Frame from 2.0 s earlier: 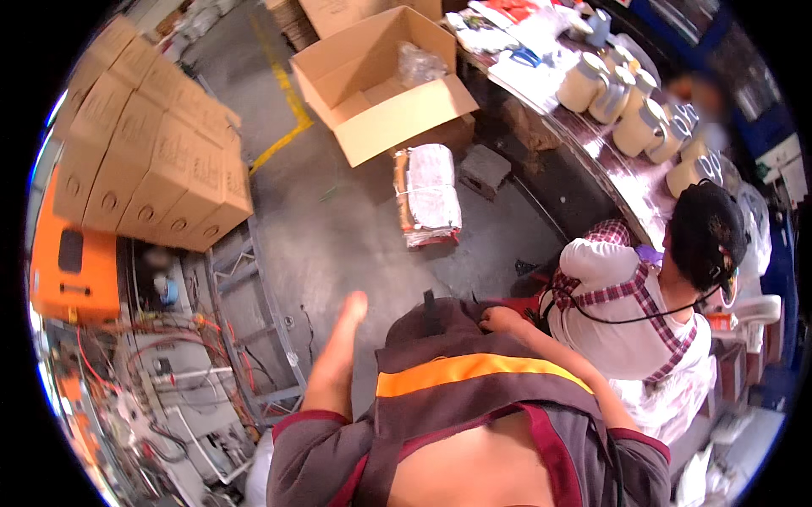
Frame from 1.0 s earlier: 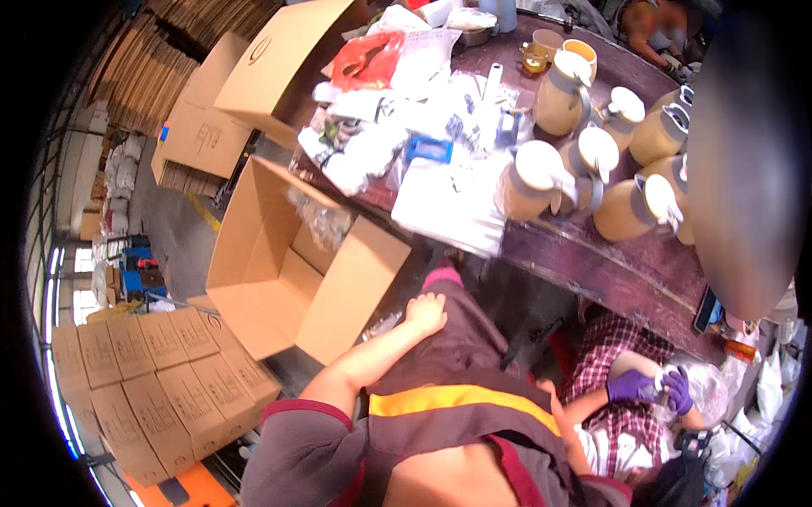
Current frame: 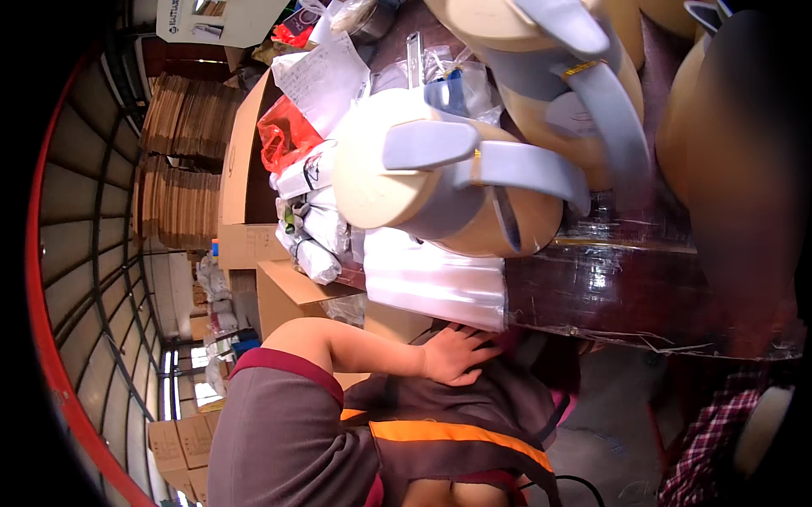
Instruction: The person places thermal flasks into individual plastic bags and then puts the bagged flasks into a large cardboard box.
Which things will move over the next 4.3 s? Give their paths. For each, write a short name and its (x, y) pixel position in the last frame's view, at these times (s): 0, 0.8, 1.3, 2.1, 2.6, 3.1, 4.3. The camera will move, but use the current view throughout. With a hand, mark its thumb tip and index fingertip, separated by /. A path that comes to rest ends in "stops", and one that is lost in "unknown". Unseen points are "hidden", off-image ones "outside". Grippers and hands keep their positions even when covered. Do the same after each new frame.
beige thermal flask with grey handle: (444, 180) (444, 180) (537, 196) (383, 410) (427, 363) stops
clear plastic bag: hidden hidden hidden hidden (434, 212) (636, 214) (490, 263)
bright blue tape dispenser: (374, 210) (374, 210) (374, 210) (374, 210) (374, 210) (403, 201) (402, 181)
silver adjustable wrench: (415, 61) (415, 61) (415, 61) (415, 61) (415, 61) (415, 61) (422, 101)
left hand: (480, 373)/(500, 348) (448, 342)/(455, 334) (468, 367)/(473, 357) (366, 360)/(388, 371) (421, 289)/(433, 271) (406, 216)/(397, 177) (414, 195)/(390, 162)
right hand: (625, 396)/(629, 397) (588, 399)/(595, 396) (694, 184)/(690, 115) (312, 491)/(316, 482) (452, 219)/(438, 194) (654, 308)/(665, 303) (458, 154)/(457, 142)

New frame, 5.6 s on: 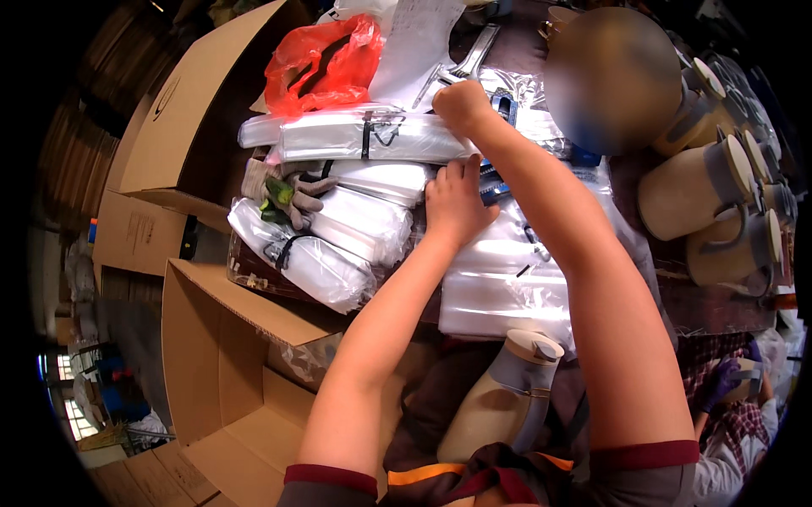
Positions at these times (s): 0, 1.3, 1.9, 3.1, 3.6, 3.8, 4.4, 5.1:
beige thermal flask with grey handle: (505, 399) (505, 399) (505, 399) (446, 421) (455, 417) (479, 421) (515, 463) (515, 463)
clear plastic bag: (641, 273) (641, 273) hidden hidden hidden hidden (649, 431) (534, 411)
bright blue tape dispenser: (488, 184) (488, 180) (483, 208) (464, 211) stops
dark blue tape dispenser: (584, 152) (599, 147) (615, 207) stops
left hand: (493, 208)/(477, 157) (486, 201)/(473, 155) (489, 226)/(491, 173) (444, 362)/(433, 350) (459, 362)/(448, 350) (491, 365)/(484, 347) (649, 422)/(647, 421) (462, 361)/(483, 367)
right hand: (450, 112)/(453, 108) (601, 167)/(609, 137) (581, 337)/(567, 335) (555, 324)/(550, 324) (563, 343)/(558, 342) (584, 367)/(579, 363) (655, 460)/(684, 401) (615, 366)/(600, 359)

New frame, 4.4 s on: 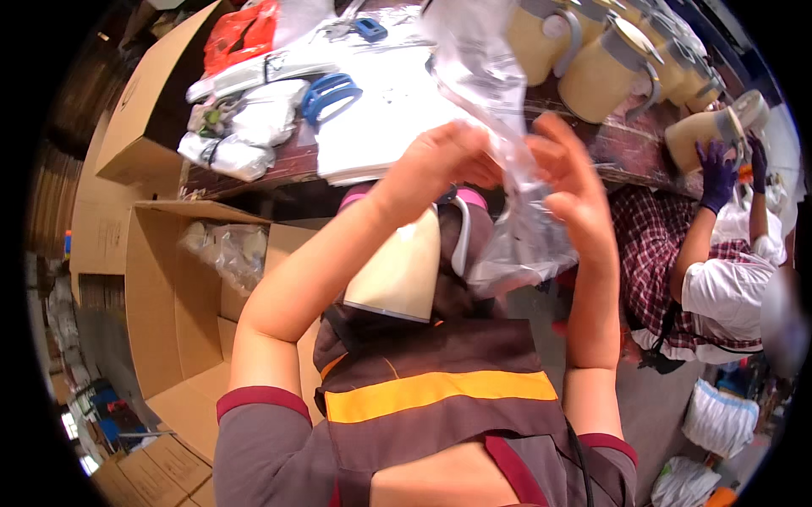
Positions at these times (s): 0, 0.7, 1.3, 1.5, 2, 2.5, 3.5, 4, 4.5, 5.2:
beige thermal flask with grey handle: (400, 260) (400, 260) (400, 260) (400, 260) (400, 260) (400, 260) (400, 260) (400, 260) (264, 282) (241, 293)
clear plastic bag: (505, 165) (351, 153) (327, 131) (332, 129) (316, 136) (350, 162) (378, 200) (361, 284) (241, 283) (231, 293)
left hand: (481, 138)/(495, 154) (287, 116)/(304, 122) (270, 120)/(290, 130) (260, 125)/(275, 131) (412, 201)/(410, 184) (389, 196)/(387, 189) (349, 210)/(350, 201) (318, 317)/(333, 307) (225, 247)/(240, 232) (283, 292)/(283, 277)
right hand: (541, 200)/(540, 134) (474, 158)/(462, 160) (489, 125)/(457, 147) (463, 133)/(456, 137) (413, 209)/(428, 202) (433, 244)/(428, 237) (477, 254)/(476, 254) (447, 383)/(447, 382) (461, 310)/(455, 306) (430, 305)/(425, 305)

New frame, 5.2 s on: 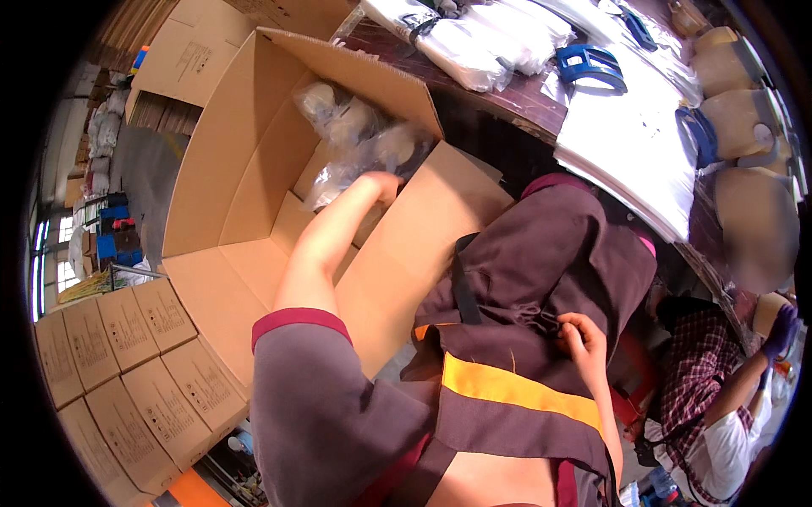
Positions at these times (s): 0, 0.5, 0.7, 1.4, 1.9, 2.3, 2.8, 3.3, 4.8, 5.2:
beige thermal flask with grey handle: (345, 186) (355, 210) (365, 193) (367, 200) stops
beige thermal flask with grey handle: (736, 124) (736, 124) (736, 124) (757, 210) (623, 290) (519, 274) (537, 274) (540, 274) (552, 292) (552, 292)
clear plastic bag: (343, 185) (354, 208) (365, 193) (367, 200) stops
clear plastic bag: hidden hidden hidden hidden hidden hidden (638, 127) (637, 129) (676, 136) (660, 178)
left hand: (391, 207)/(396, 189) (369, 185)/(367, 181) (402, 186)/(396, 179) (385, 222)/(376, 211) (610, 147)/(618, 159) (529, 164)/(558, 179) (557, 162)/(578, 176) (564, 161)/(580, 172) (627, 125)/(637, 127) (604, 194)/(597, 197)
right hand: (568, 327)/(562, 323) (562, 319)/(558, 313) (571, 314)/(565, 304) (759, 247)/(754, 242) (671, 318)/(653, 292) (669, 344)/(667, 341) (616, 186)/(622, 181) (617, 191)/(626, 183) (676, 164)/(664, 155) (666, 250)/(656, 262)

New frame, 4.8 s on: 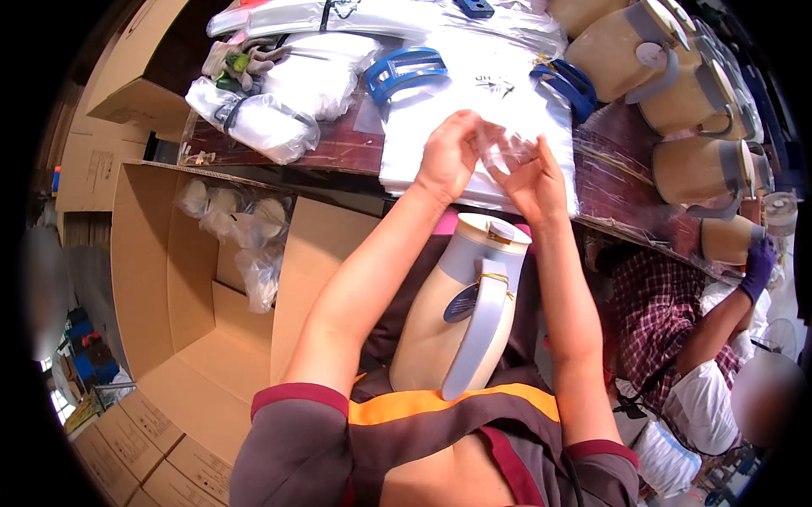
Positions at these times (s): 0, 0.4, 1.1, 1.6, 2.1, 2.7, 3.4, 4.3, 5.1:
beige thermal flask with grey handle: (457, 311) (457, 311) (457, 311) (457, 311) (457, 311) (440, 311) (208, 259) (211, 280) (211, 280)
clear plastic bag: (497, 127) (492, 182) (457, 243) (463, 216) (451, 254) (431, 341) (201, 258) (207, 280) (207, 280)
bright blue tape dispenser: (406, 74) (406, 74) (406, 74) (406, 74) (406, 74) (406, 74) (406, 74) (395, 89) (380, 115)
dark blue tape dispenser: (565, 87) (565, 87) (565, 87) (565, 87) (565, 87) (565, 87) (565, 87) (602, 130) (642, 172)
small blue tape cutter: (473, 6) (473, 6) (473, 6) (473, 6) (473, 6) (473, 6) (473, 6) (473, 6) outside
left hand: (466, 121)/(480, 118) (444, 216)/(443, 219) (399, 261)/(403, 258) (396, 228)/(399, 218) (383, 304)/(389, 303) (413, 268)/(404, 223) (235, 232)/(242, 238) (439, 130)/(447, 96) (386, 126)/(380, 91)
right hand: (545, 138)/(526, 134) (553, 239)/(545, 254) (494, 316)/(496, 314) (489, 283)/(493, 268) (499, 329)/(503, 319) (470, 424)/(467, 416) (497, 341)/(495, 334) (569, 149)/(572, 131) (488, 10)/(509, 6)

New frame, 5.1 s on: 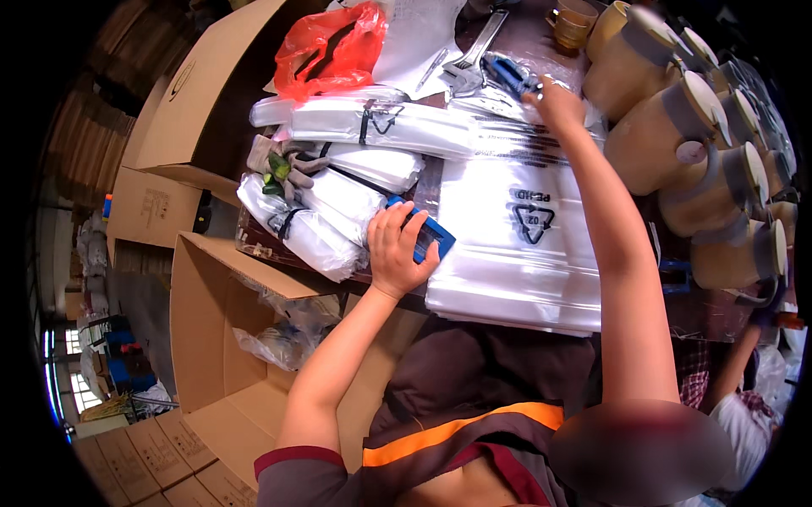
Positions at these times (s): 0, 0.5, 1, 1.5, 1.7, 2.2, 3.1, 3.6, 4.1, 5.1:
bright blue tape dispenser: (425, 233) (426, 227) (430, 225) (406, 241) (406, 241) (406, 241) (406, 241) (408, 236) (416, 221) (442, 206)
dark blue tape dispenser: (672, 274) (672, 274) (672, 274) (672, 274) (672, 274) (672, 274) (672, 274) (672, 274) (657, 279) (628, 272)
small blue tape cutter: (510, 76) (524, 59) stops
stack of flat plastic bags: (518, 238) (523, 230) (527, 263) (593, 504) outside (518, 289) (533, 264) (532, 258) (550, 251) (550, 251)
left hand: (431, 243)/(424, 213) (434, 239)/(427, 208) (441, 232)/(431, 203) (493, 297)/(492, 234) (547, 411)/(592, 391) (479, 308)/(486, 297) (472, 297)/(477, 293) (404, 247)/(404, 227) (399, 245)/(403, 194) (484, 311)/(498, 273)
right hand: (526, 97)/(546, 88) (538, 136)/(546, 107) (604, 237)/(581, 227) outside/(711, 476) unknown

